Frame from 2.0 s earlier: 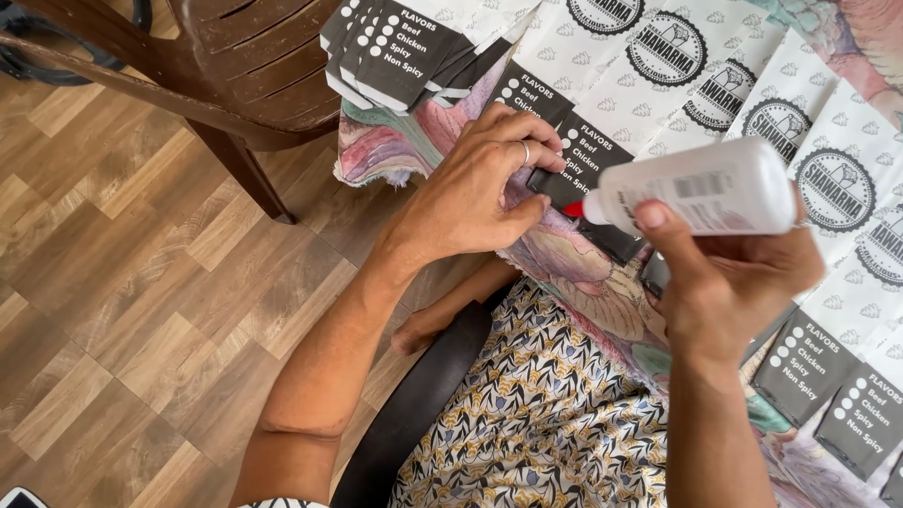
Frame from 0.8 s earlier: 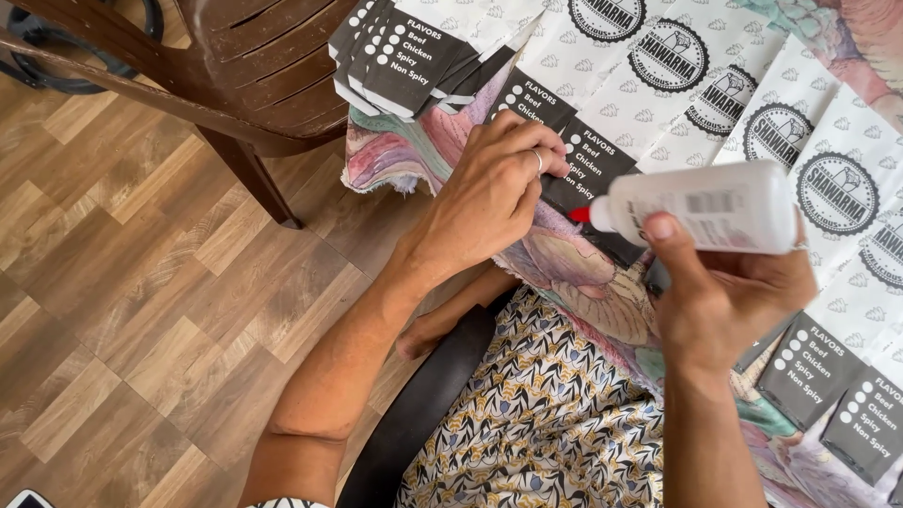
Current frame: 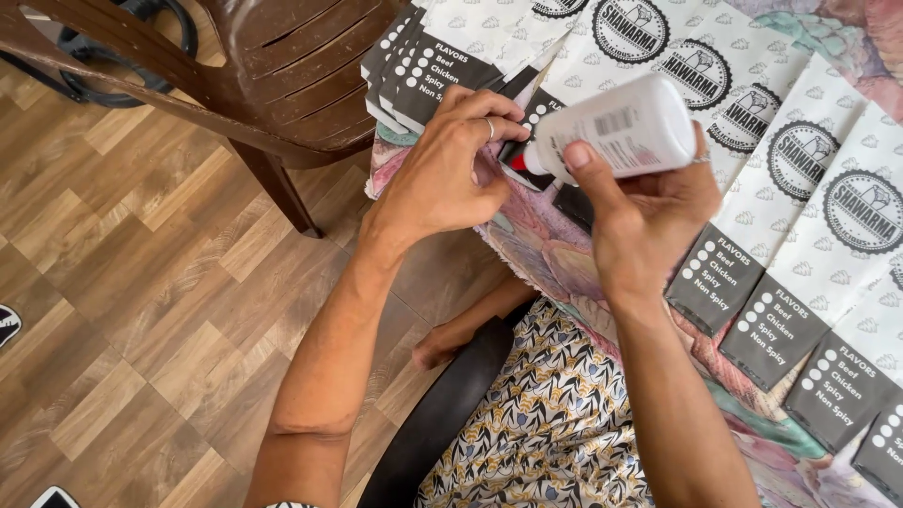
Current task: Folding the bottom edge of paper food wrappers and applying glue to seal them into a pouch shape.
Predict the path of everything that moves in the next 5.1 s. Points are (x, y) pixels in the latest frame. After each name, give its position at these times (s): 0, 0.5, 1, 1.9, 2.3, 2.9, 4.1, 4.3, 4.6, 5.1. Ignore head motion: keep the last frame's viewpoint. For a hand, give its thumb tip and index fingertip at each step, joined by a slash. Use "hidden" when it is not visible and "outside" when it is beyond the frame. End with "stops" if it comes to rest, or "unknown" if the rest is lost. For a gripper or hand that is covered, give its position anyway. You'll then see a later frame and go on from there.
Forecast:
white glue bottle with red tip: (610, 133) (617, 139) (660, 151) (589, 127) (617, 133) outside outside stops
black and white shawarma wrapper: (597, 71) (594, 74) (595, 75) (590, 70) (591, 66) (620, 84) stops
left hand: (495, 180)/(525, 139) (487, 178)/(523, 138) (514, 169)/(523, 139) (481, 143)/(518, 138) (485, 140)/(520, 133) (571, 152)/(623, 127) outside outside outside outside
right hand: (572, 146)/(621, 120) (578, 151)/(622, 127) (617, 160)/(665, 156) (551, 141)/(609, 116) (573, 145)/(623, 119) outside outside outside outside outside

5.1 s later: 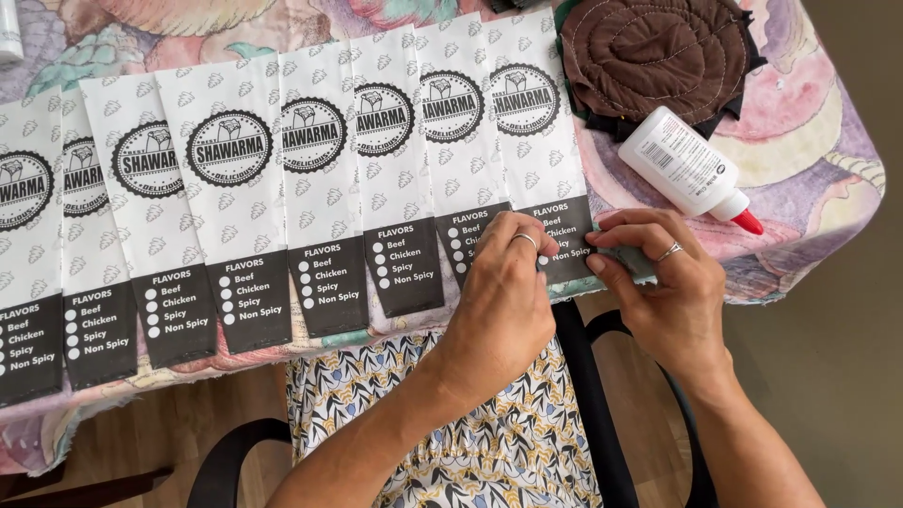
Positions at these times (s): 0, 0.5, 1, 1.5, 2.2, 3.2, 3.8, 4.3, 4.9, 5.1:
left hand: (543, 273)/(555, 255) (537, 280)/(557, 252) (496, 309)/(486, 266) (470, 310)/(472, 301) (468, 298)/(466, 282) (407, 329)/(399, 300) (399, 311)/(390, 304) (387, 315)/(382, 296) (352, 342)/(313, 310) (342, 343)/(319, 311)
right hand: (593, 251)/(601, 245) (571, 259)/(594, 236) (512, 308)/(508, 279) (524, 303)/(519, 292) (506, 276)/(515, 263) (431, 320)/(425, 299) (427, 300)/(433, 305) (429, 298)/(427, 282) (359, 342)/(342, 314) (344, 348)/(332, 325)

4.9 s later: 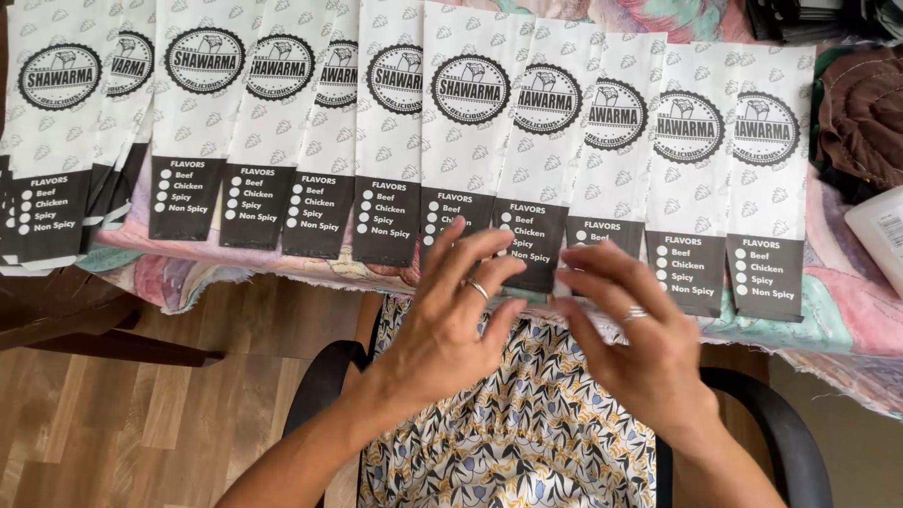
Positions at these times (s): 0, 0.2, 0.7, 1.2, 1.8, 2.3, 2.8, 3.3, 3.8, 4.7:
left hand: (528, 303)/(520, 262) (513, 301)/(517, 265) (503, 288)/(500, 283) (493, 282)/(495, 257) (457, 277)/(467, 261) (444, 288)/(435, 269) (434, 272)/(417, 262) (450, 269)/(420, 241) (378, 276)/(366, 246) (361, 266)/(358, 264)
right hand: (555, 305)/(559, 274) (537, 306)/(538, 281) (545, 291)/(547, 286) (542, 285)/(546, 275) (542, 281)/(532, 263) (465, 294)/(465, 285) (469, 272)/(473, 270) (470, 275)/(470, 261) (481, 267)/(464, 253) (396, 275)/(396, 272)

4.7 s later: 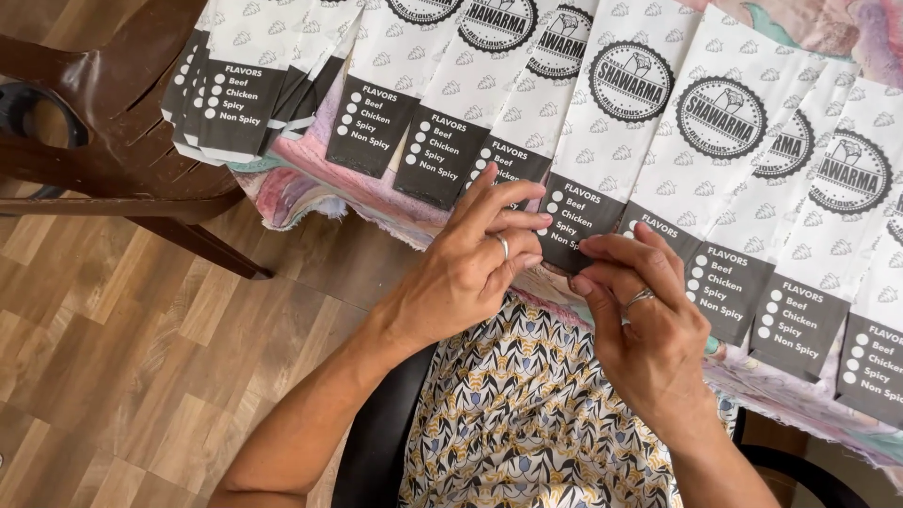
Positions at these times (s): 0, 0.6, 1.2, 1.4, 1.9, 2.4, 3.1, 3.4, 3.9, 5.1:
black and white shawarma wrapper: (539, 96) (539, 96) (539, 96) (539, 96) (549, 108) (551, 107) (550, 108) (549, 112) (559, 112) (559, 112)
left hand: (536, 255)/(534, 253) (522, 243)/(541, 220) (521, 235)/(538, 208) (474, 232)/(477, 194) (479, 237)/(483, 220) (481, 223)/(469, 229) (497, 223)/(473, 190) (475, 211)/(463, 176) (395, 210)/(400, 164) (393, 193)/(391, 163)
right hand: (577, 278)/(578, 274) (582, 271)/(588, 252) (589, 274)/(591, 251) (607, 269)/(598, 246) (509, 259)/(520, 240) (521, 240)/(524, 245) (521, 239)/(525, 214) (521, 238)/(523, 217) (437, 225)/(440, 191) (455, 211)/(456, 187)

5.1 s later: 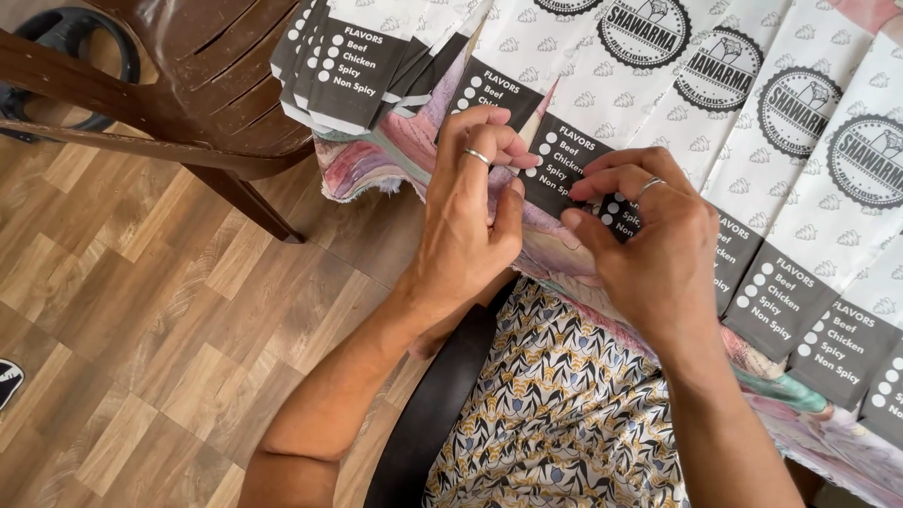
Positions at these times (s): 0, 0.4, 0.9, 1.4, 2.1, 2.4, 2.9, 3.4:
black and white shawarma wrapper: (614, 79) (613, 80) (633, 83) stops
left hand: (505, 186)/(519, 156) (519, 164)/(507, 131) (437, 166)/(459, 110) (449, 153)/(447, 142) (454, 142)/(432, 137) (447, 145)/(445, 115) (462, 138)/(434, 99) (454, 125)/(447, 105)
right hand: (564, 215)/(575, 191) (567, 217)/(576, 191) (509, 188)/(497, 152) (493, 179)/(495, 160) (505, 166)/(501, 170) (480, 164)/(498, 135) (500, 165)/(503, 138) (492, 168)/(503, 134)

